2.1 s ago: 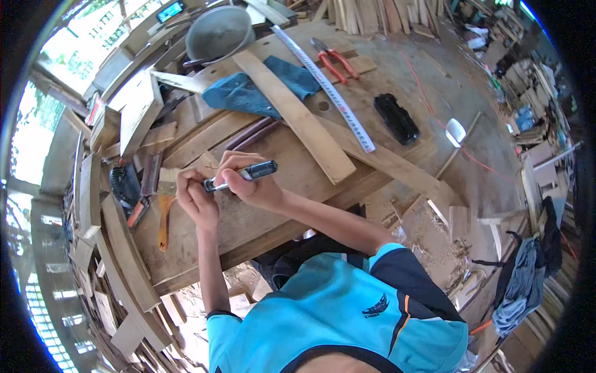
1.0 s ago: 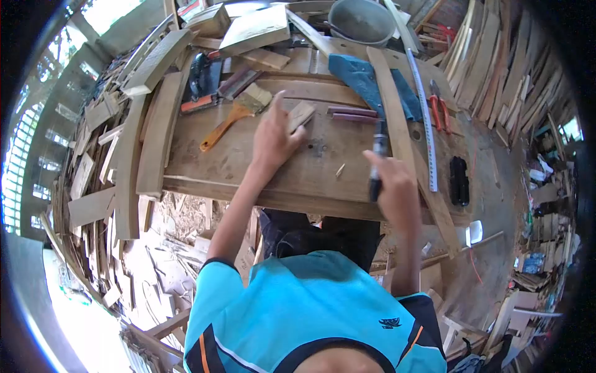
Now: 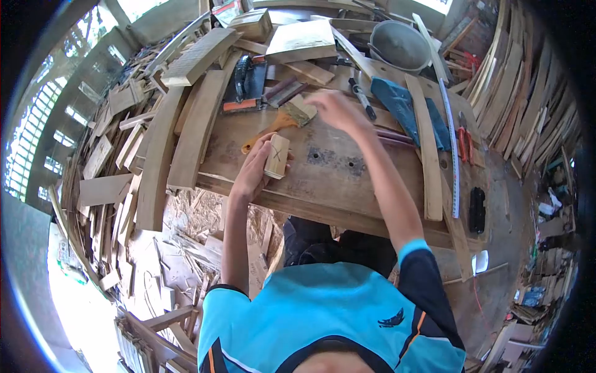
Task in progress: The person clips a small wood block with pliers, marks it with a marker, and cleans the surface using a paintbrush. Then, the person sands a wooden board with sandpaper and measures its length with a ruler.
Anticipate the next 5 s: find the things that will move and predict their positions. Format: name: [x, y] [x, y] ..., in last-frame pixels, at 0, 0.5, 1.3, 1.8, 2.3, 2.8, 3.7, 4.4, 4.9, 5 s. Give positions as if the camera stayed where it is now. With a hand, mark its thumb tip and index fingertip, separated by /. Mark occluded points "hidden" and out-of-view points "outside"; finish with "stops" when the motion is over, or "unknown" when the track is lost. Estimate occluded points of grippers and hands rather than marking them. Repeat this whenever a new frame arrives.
small wood block marked with an X: [277, 156] [303, 139] [340, 108] [340, 109] [338, 108] [363, 126] [371, 143] [369, 144] [380, 140] [380, 140]
folded maroon sandpaper: [393, 137] [378, 133] [338, 103] [342, 110] [340, 117] [394, 132] [383, 136] [380, 128] [388, 158] [385, 167]
left hand: [266, 140]/[279, 134] [294, 118]/[308, 116] [331, 90]/[345, 96] [330, 92]/[344, 99] [324, 88]/[345, 96] [355, 102]/[365, 107] [369, 164]/[374, 125] [368, 165]/[375, 112] [386, 140]/[382, 119] [384, 144]/[391, 147]
right hand: [318, 107]/[305, 99] [384, 143]/[382, 126] [346, 101]/[346, 100] [348, 109]/[348, 107] [344, 120]/[342, 115] [400, 134]/[401, 128] [378, 150]/[377, 143] [376, 141]/[374, 135] [400, 169]/[407, 158] [385, 172]/[392, 162]

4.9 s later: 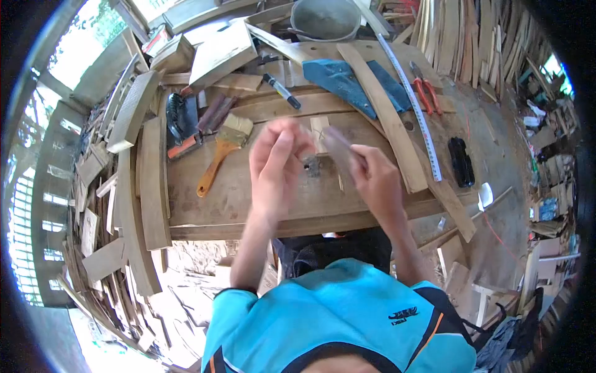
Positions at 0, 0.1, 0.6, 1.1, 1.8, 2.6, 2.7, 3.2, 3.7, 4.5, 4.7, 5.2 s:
small wood block marked with an X: [320, 135] [320, 135] [320, 135] [320, 135] [333, 147] [334, 141] [333, 144] [318, 150] [318, 146] [318, 146] [323, 143] [317, 149]
folded maroon sandpaper: [339, 149] [332, 169] [310, 175] [302, 143] [327, 144] hidden hidden hidden hidden hidden hidden hidden
left hand: [317, 144]/[310, 117] [311, 154]/[322, 153] [317, 175]/[321, 170] [300, 135]/[294, 113] [331, 145]/[320, 122] [335, 139]/[319, 115] [334, 140]/[321, 117] [316, 133]/[314, 115] [309, 137]/[301, 116] [310, 136]/[301, 112] [314, 147]/[310, 122] [308, 120]/[284, 98]
right hand: [356, 157]/[358, 143] [337, 168]/[341, 155] [334, 206]/[336, 196] [318, 181]/[321, 145] [323, 151]/[336, 94] [320, 159]/[337, 94] [319, 160]/[336, 96] [318, 165]/[335, 99] [321, 169]/[335, 102] [320, 171]/[332, 104] [321, 169]/[333, 102] [323, 172]/[328, 110]

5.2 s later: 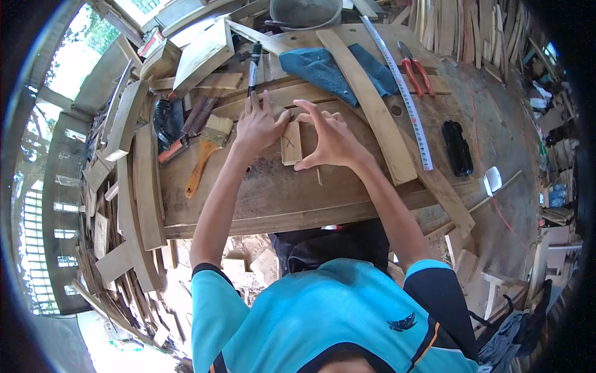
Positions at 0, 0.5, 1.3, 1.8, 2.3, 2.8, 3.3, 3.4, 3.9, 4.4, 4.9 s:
small wood block marked with an X: [292, 144] [292, 141] [300, 144] [303, 139] [314, 135] [298, 144] [300, 130] [304, 125] [317, 115] [309, 121] [309, 121]
folded maroon sandpaper: hidden [273, 123] [278, 122] [283, 152] [299, 146] [280, 131] [240, 172] [222, 172] [241, 158] [226, 228] [158, 159]
paintbrush with orange handle: [207, 151] [207, 151] [207, 151] [207, 151] [207, 151] [207, 151] [207, 151] [207, 151] [207, 151] [207, 151] [255, 75]
left hand: [286, 114]/[263, 93] [266, 124]/[270, 113] [294, 141]/[292, 125] [307, 175]/[295, 145] [311, 163]/[304, 135] [295, 145]/[287, 124] [251, 189]/[253, 172] [232, 190]/[233, 174] [256, 165]/[247, 143] [221, 241]/[221, 220] [171, 164]/[165, 154]
right hand: [301, 166]/[300, 102] [298, 164]/[301, 99] [298, 162]/[305, 99] [300, 163]/[307, 102] [298, 168]/[307, 104] [298, 165]/[307, 103] [300, 146]/[309, 101] [304, 143]/[308, 101] [320, 129]/[315, 108] [203, 171]/[182, 173] [239, 87]/[234, 86]

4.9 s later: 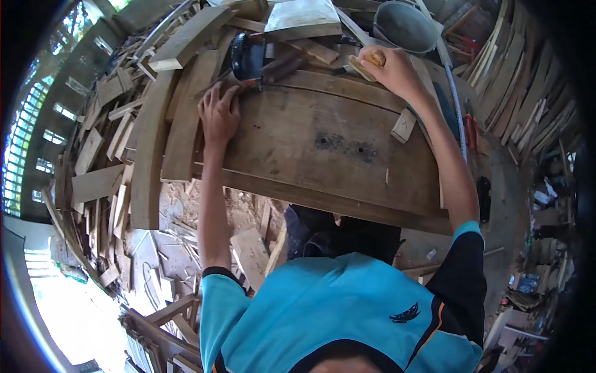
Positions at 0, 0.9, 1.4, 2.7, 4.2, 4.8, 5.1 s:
folded maroon sandpaper: [223, 87] [230, 87] [232, 114] stops
paintbrush with orange handle: [368, 63] [320, 172] [374, 139] [380, 87] [360, 175] [392, 198] [389, 154]
left hand: [235, 99]/[235, 86] [238, 98]/[237, 86] [242, 332]/[271, 312] outside [262, 158]/[263, 153] [273, 174]/[270, 163] [293, 186]/[288, 171]
right hand: [362, 66]/[357, 62] [320, 183]/[318, 179] [378, 148]/[377, 144] [410, 102]/[406, 98] [370, 153]/[374, 143] [423, 182]/[426, 177] [423, 151]/[424, 150]

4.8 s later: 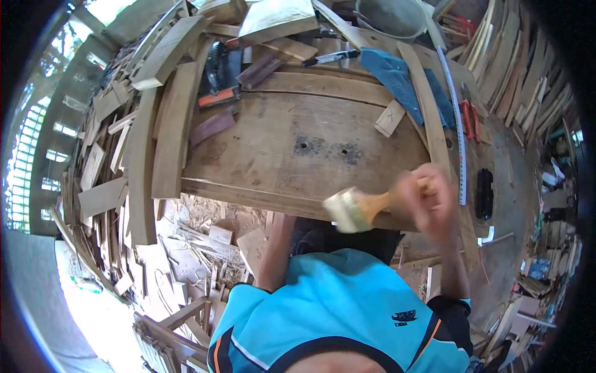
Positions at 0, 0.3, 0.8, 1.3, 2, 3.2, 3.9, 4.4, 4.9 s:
small wood block marked with an X: [390, 117] [390, 117] [390, 117] [390, 117] [367, 83] [339, 79] [334, 72] [341, 84] [342, 66]
paintbrush with orange handle: [377, 202] [375, 156] [420, 146] [388, 165] [461, 119] [393, 91] [379, 105] [383, 89] [374, 98]
left hand: [261, 181]/[258, 169] [281, 191]/[275, 176] [315, 196]/[309, 179] [311, 242]/[311, 234] [369, 100]/[371, 86] [339, 55]/[360, 70] [325, 50]/[347, 63] [336, 55]/[356, 75] [327, 50]/[366, 64]
right hand: [408, 187]/[412, 181] [407, 151]/[409, 149] [455, 143]/[458, 140] [426, 153]/[426, 152] [520, 134]/[507, 127] [437, 98]/[428, 96] [421, 100]/[411, 100] [415, 103]/[411, 100] [423, 101]/[414, 98]

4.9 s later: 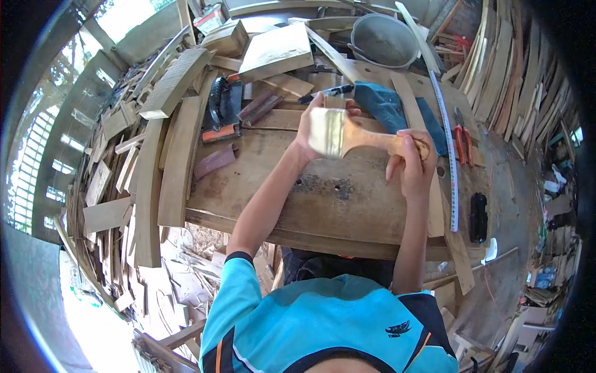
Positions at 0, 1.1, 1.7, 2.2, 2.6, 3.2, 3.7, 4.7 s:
paintbrush with orange handle: [361, 137] [363, 133] [355, 154] hidden hidden hidden [292, 178] [315, 162]
left hand: [319, 90]/[356, 101] [325, 96]/[345, 99] [272, 162]/[268, 149] [281, 177]/[265, 158] [253, 195]/[233, 177] [263, 188]/[246, 170] [266, 188]/[253, 167] [266, 199]/[251, 172]
right hand: [408, 137]/[399, 134] [411, 136]/[402, 132] [387, 137]/[386, 135] [259, 137]/[260, 133] [217, 155]/[219, 151] [231, 156]/[229, 152] [263, 167]/[257, 162] [324, 158]/[316, 144]

